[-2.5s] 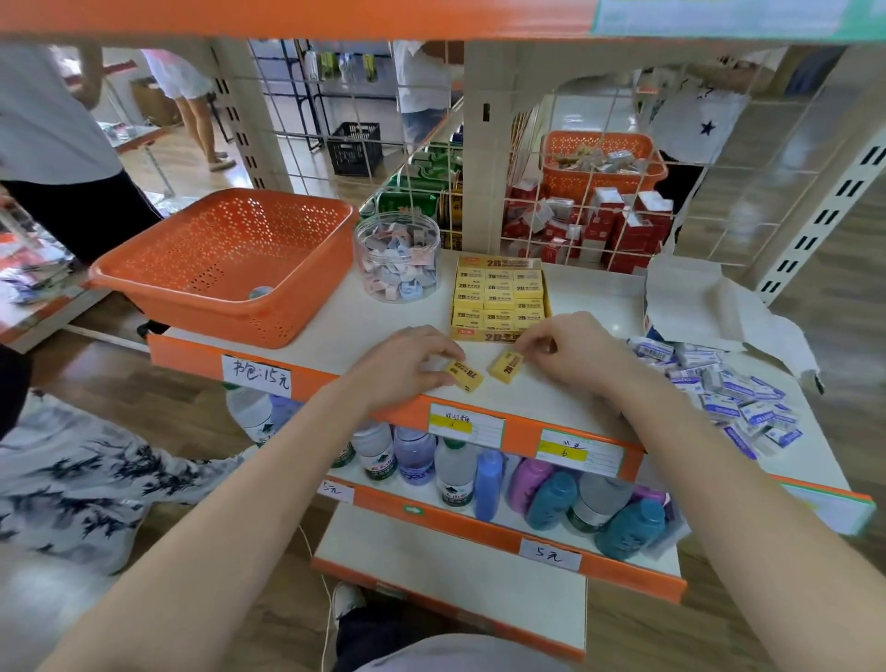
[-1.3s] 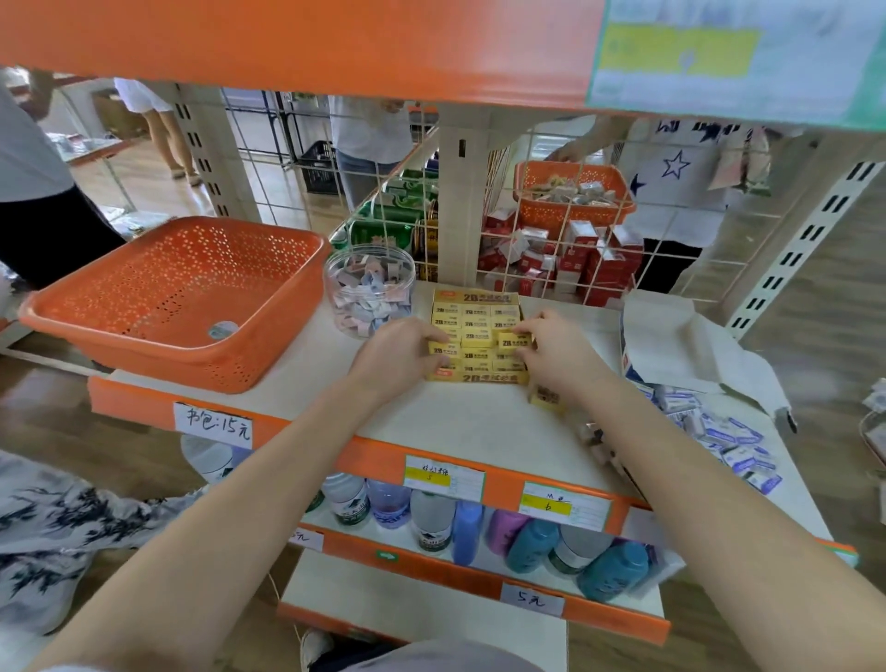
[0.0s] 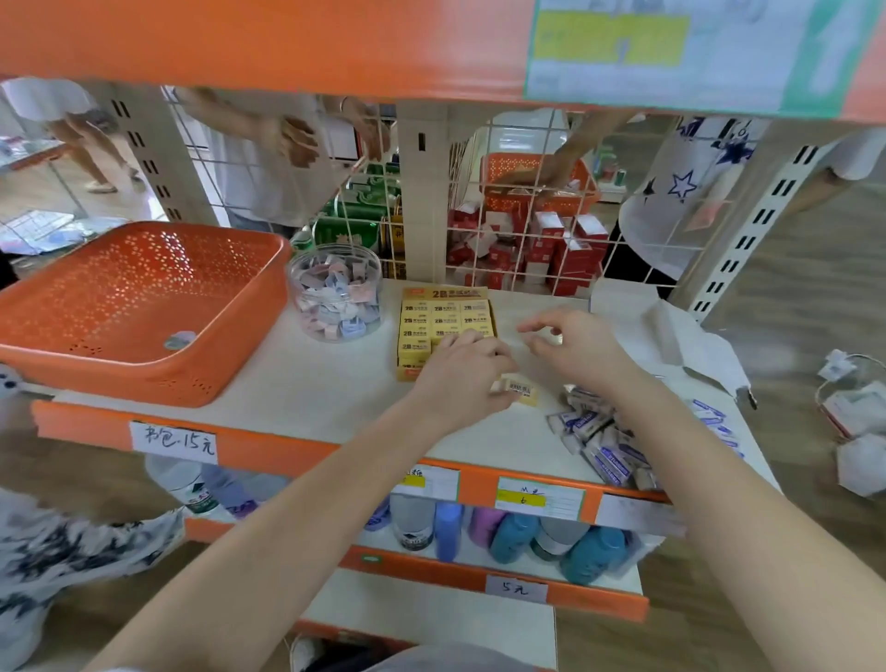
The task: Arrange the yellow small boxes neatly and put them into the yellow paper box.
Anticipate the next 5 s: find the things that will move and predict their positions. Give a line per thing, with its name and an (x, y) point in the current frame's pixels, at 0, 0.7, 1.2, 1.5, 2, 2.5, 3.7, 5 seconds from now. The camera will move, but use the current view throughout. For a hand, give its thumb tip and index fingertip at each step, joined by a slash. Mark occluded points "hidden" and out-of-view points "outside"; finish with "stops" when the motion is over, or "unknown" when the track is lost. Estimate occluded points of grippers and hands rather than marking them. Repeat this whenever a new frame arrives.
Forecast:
small yellow 2B eraser box: (519, 391) (506, 379) (477, 361) (461, 353) (448, 339) (447, 345) hidden hidden
left hand: (520, 385)/(519, 360) (478, 379)/(478, 360) (469, 361)/(467, 322) (454, 345)/(453, 314) (444, 351)/(448, 322) (412, 350)/(408, 332) (417, 348)/(423, 342) (429, 356)/(433, 333)
right hand: (529, 332)/(516, 325) (517, 379)/(503, 374) (491, 377)/(477, 361) (477, 360)/(450, 322) (458, 349)/(439, 320) (448, 350)/(447, 325) (456, 342)/(454, 320) (473, 336)/(471, 349)

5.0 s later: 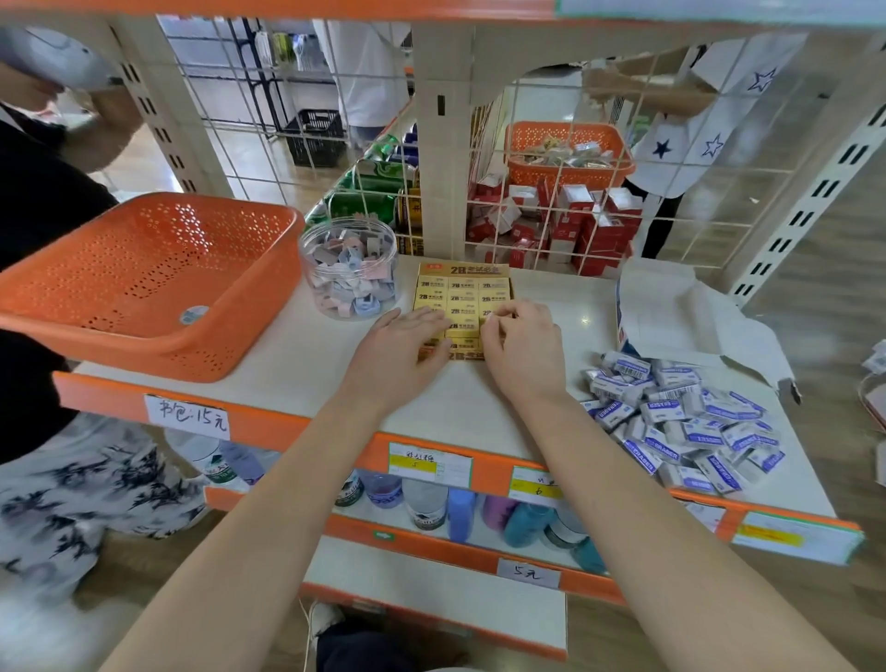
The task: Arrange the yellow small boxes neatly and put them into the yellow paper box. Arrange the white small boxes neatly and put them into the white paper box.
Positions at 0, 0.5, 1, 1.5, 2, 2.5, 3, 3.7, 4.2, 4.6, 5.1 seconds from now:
small white and blue eraser box: hidden hidden hidden hidden hidden hidden hidden hidden (642, 376) (657, 356) (681, 351)
left hand: (444, 337)/(449, 313) (444, 338)/(451, 312) (452, 352)/(428, 292) (445, 343)/(423, 287) (501, 330)/(509, 284) (644, 418)/(655, 389) (679, 409)/(681, 388) (655, 383)/(654, 380) (655, 378)/(666, 368) (659, 367)/(676, 341) (684, 363)/(675, 339)
right hand: (492, 317)/(490, 331) (492, 317)/(488, 322) (493, 319)/(489, 309) (445, 335)/(493, 277) (556, 303)/(589, 254) (704, 419)/(722, 389) (684, 396)/(686, 373) (681, 402)/(683, 379) (714, 387)/(704, 377) (717, 392)/(730, 345) (733, 384)/(746, 338)

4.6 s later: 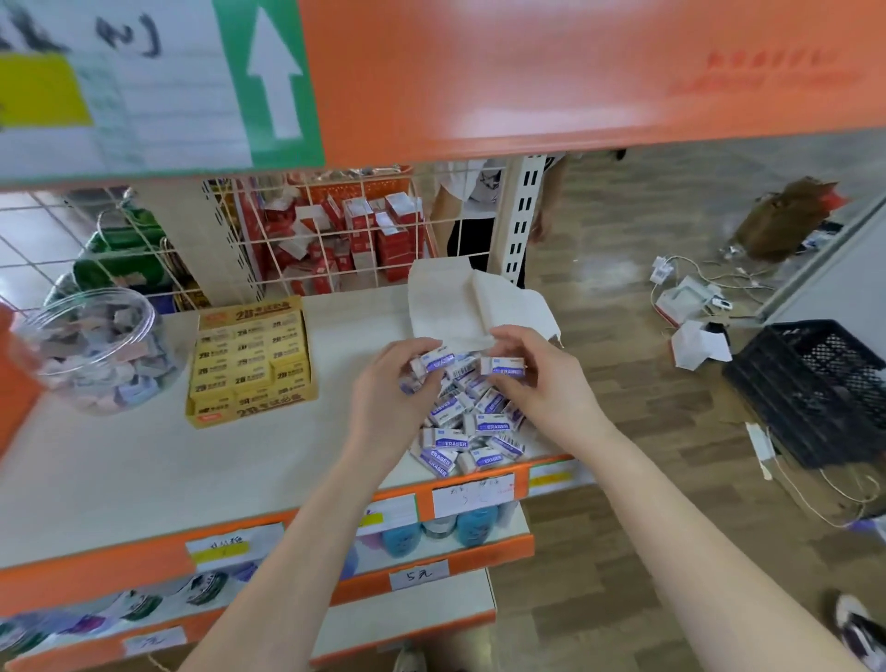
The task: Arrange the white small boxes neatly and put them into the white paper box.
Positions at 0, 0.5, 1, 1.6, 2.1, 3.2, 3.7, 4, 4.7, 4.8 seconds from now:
white paper box with blue front: (473, 306) (473, 306) (473, 306) (458, 307) (418, 313) (416, 296) (419, 310) (423, 312) stops
small white and blue eraser box: (433, 360) (447, 349) (418, 364) (426, 318) (392, 335) (455, 322) (334, 296) (370, 325) (373, 308) (374, 310)
small white and blue eraser box: (504, 366) (504, 351) (486, 315) (496, 318) (493, 320) (491, 270) (473, 304) (470, 304) (426, 295) (413, 302)
left hand: (440, 368)/(442, 343) (456, 359)/(440, 343) (427, 375)/(418, 354) (428, 325)/(424, 312) (395, 338)/(387, 325) (457, 325)/(447, 314) (337, 299)/(328, 289) (377, 327)/(368, 318) (381, 310)/(369, 300) (381, 313)/(369, 303)
right hand: (488, 376)/(487, 332) (500, 364)/(495, 324) (492, 321)/(477, 296) (509, 322)/(483, 305) (498, 322)/(475, 307) (503, 276)/(484, 263) (489, 300)/(467, 293) (491, 301)/(464, 298) (440, 295)/(422, 292) (426, 298)/(410, 293)

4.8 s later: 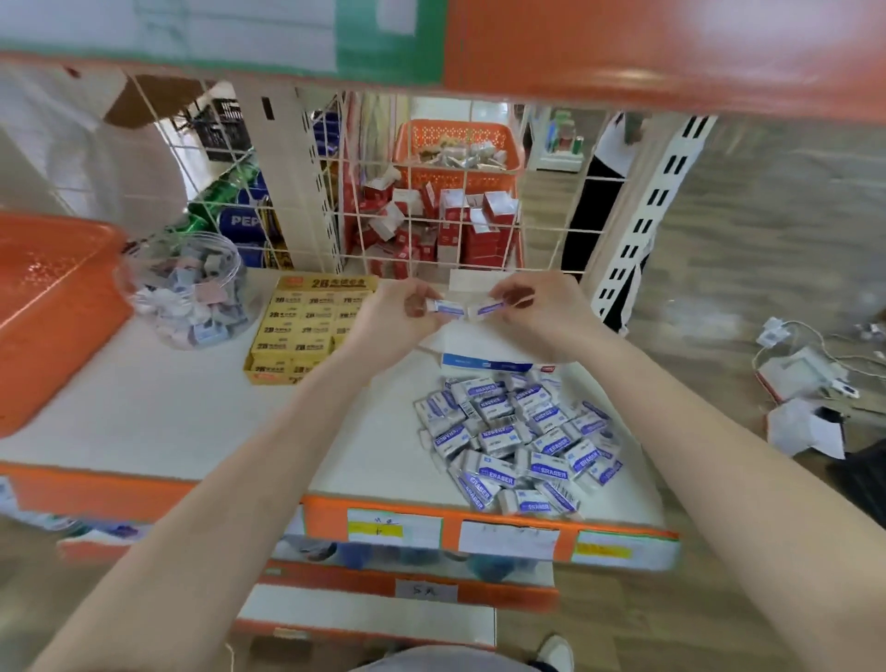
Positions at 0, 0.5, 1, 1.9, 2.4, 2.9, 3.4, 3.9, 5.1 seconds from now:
small white and blue eraser box: (446, 308) (435, 328) (435, 319) (470, 318) stops
small white and blue eraser box: (489, 308) (471, 316) (465, 313) (499, 320) stops
small white and blue eraser box: hidden hidden hidden hidden hidden (527, 388) (505, 348) (526, 334) (499, 335)
left hand: (452, 312)/(442, 299) (437, 336)/(428, 318) (435, 327)/(432, 308) (447, 301)/(461, 303) (479, 308)/(484, 300) (532, 402)/(544, 383) (512, 363)/(526, 335) (515, 351)/(530, 298) (505, 344)/(498, 320)
right hand: (504, 306)/(488, 297) (483, 313)/(472, 312) (477, 304)/(468, 309) (521, 309)/(519, 314) (524, 316)/(513, 308) (556, 384)/(547, 373) (536, 378)/(530, 363) (533, 322)/(528, 316) (539, 396)/(510, 385)

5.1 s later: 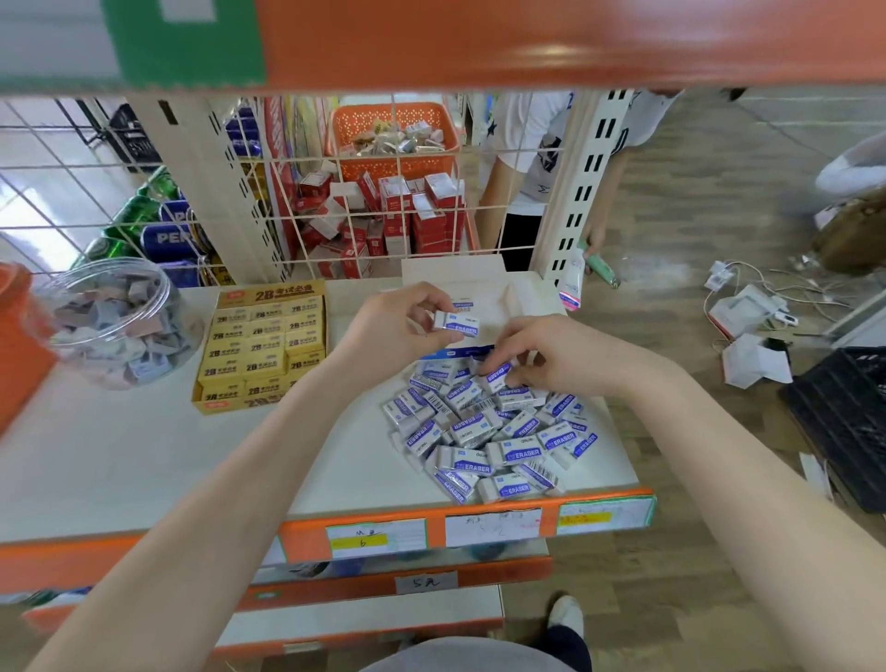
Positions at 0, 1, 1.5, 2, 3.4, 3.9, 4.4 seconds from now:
small white and blue eraser box: (457, 324) (429, 320) (420, 314) stops
small white and blue eraser box: (500, 376) (505, 320) (489, 300) (491, 303) hidden hidden (490, 305)
left hand: (464, 333)/(454, 309) (436, 327)/(424, 307) (426, 319)/(416, 303) (425, 318)/(415, 301) (416, 334)/(404, 290) (435, 327)/(440, 309) (496, 372)/(495, 354)
right hand: (506, 379)/(475, 372) (497, 318)/(478, 302) (502, 291)/(485, 290) (494, 299)/(489, 298) (438, 322)/(438, 324) (474, 308)/(456, 307) (526, 351)/(507, 352)

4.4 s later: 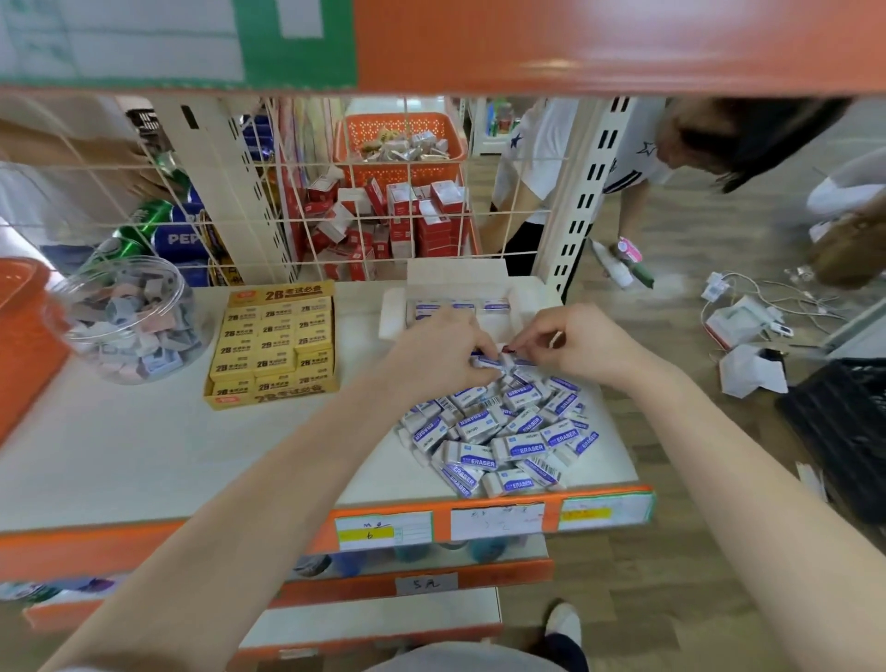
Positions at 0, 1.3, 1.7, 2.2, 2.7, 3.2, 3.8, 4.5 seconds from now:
small white and blue eraser box: (486, 362) (463, 321) (433, 311) (418, 316) (400, 317) (391, 319) (401, 323) (433, 315)
small white and blue eraser box: hidden hidden hidden hidden (430, 379) (451, 327) (460, 315) (491, 298)
left hand: (499, 372)/(499, 355) (465, 335)/(457, 317) (434, 315)/(435, 293) (415, 327)/(418, 306) (398, 322)/(398, 303) (389, 329)/(388, 309) (398, 329)/(398, 310) (445, 314)/(441, 293)
right hand: (529, 352)/(510, 352) (466, 312)/(452, 289) (453, 320)/(437, 287) (444, 332)/(439, 316) (424, 362)/(441, 365) (457, 334)/(461, 323) (462, 307)/(466, 311) (496, 300)/(492, 285)

